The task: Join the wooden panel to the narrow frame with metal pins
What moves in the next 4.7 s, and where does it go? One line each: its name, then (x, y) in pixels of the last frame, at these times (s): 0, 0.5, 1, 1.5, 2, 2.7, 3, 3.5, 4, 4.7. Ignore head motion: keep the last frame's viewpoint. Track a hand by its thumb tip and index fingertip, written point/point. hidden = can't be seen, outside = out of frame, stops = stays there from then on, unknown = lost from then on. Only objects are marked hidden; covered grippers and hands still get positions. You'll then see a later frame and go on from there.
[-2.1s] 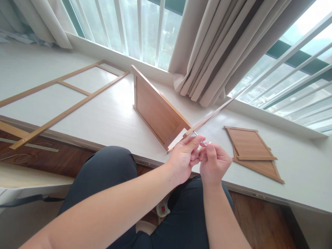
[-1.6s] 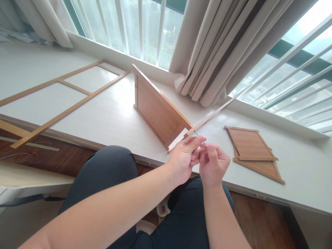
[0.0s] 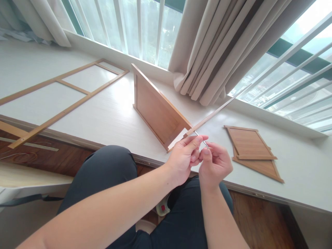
right hand: (203, 148)/(205, 145) (203, 146)/(204, 145) (204, 145)/(204, 145) (205, 144)/(203, 145) (206, 144)/(203, 146) stops

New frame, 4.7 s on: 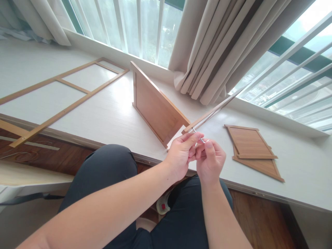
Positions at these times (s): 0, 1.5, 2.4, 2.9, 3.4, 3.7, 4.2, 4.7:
left hand: (202, 132)/(201, 137) (206, 134)/(207, 139) (206, 135)/(208, 139) (205, 135)/(208, 138) (205, 135)/(205, 140) stops
right hand: (207, 141)/(199, 147) (208, 144)/(203, 147) (208, 145)/(206, 146) (209, 145)/(206, 146) (210, 143)/(204, 147) (211, 144)/(203, 147) (212, 144)/(203, 147) (211, 144)/(200, 150)

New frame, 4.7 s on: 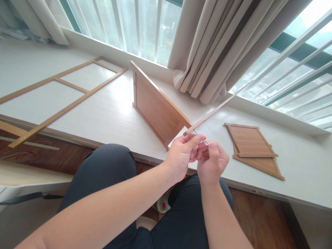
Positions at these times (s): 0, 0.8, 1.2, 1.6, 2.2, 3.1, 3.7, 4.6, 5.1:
right hand: (211, 143)/(200, 149) (213, 144)/(203, 148) (208, 146)/(205, 144) (207, 147)/(205, 144) (207, 145)/(205, 144) (210, 142)/(204, 144) (212, 143)/(202, 146) (208, 145)/(205, 144) (204, 146)/(205, 144)

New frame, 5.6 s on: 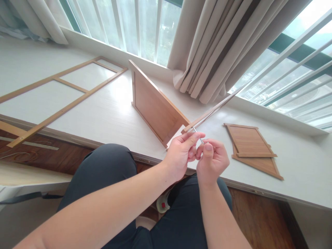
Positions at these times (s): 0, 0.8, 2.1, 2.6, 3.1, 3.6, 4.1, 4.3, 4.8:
wooden panel with edge rails: (156, 109) (156, 109) (156, 108) (157, 108) (158, 108) (157, 108) (156, 108) (156, 108) (150, 92)
left hand: (202, 133)/(203, 137) (203, 131)/(204, 135) (201, 131)/(203, 135) (201, 131)/(202, 135) (202, 130)/(201, 135) (201, 130)/(203, 135) (200, 130)/(202, 134) (201, 133)/(204, 140) (183, 126)/(184, 118)
right hand: (207, 143)/(203, 144) (202, 144)/(204, 143) (205, 141)/(202, 143) (206, 140)/(202, 142) (206, 139)/(202, 143) (203, 141)/(202, 141) (198, 142)/(201, 140) (202, 141)/(203, 141) (204, 140)/(203, 141)

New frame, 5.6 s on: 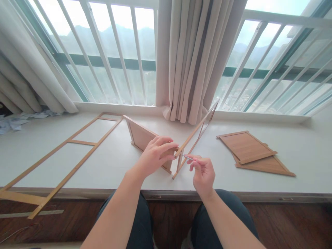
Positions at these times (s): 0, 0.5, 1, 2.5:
left hand: (175, 155)/(178, 147) (177, 159)/(181, 148) (179, 159)/(182, 148) (183, 166)/(183, 150)

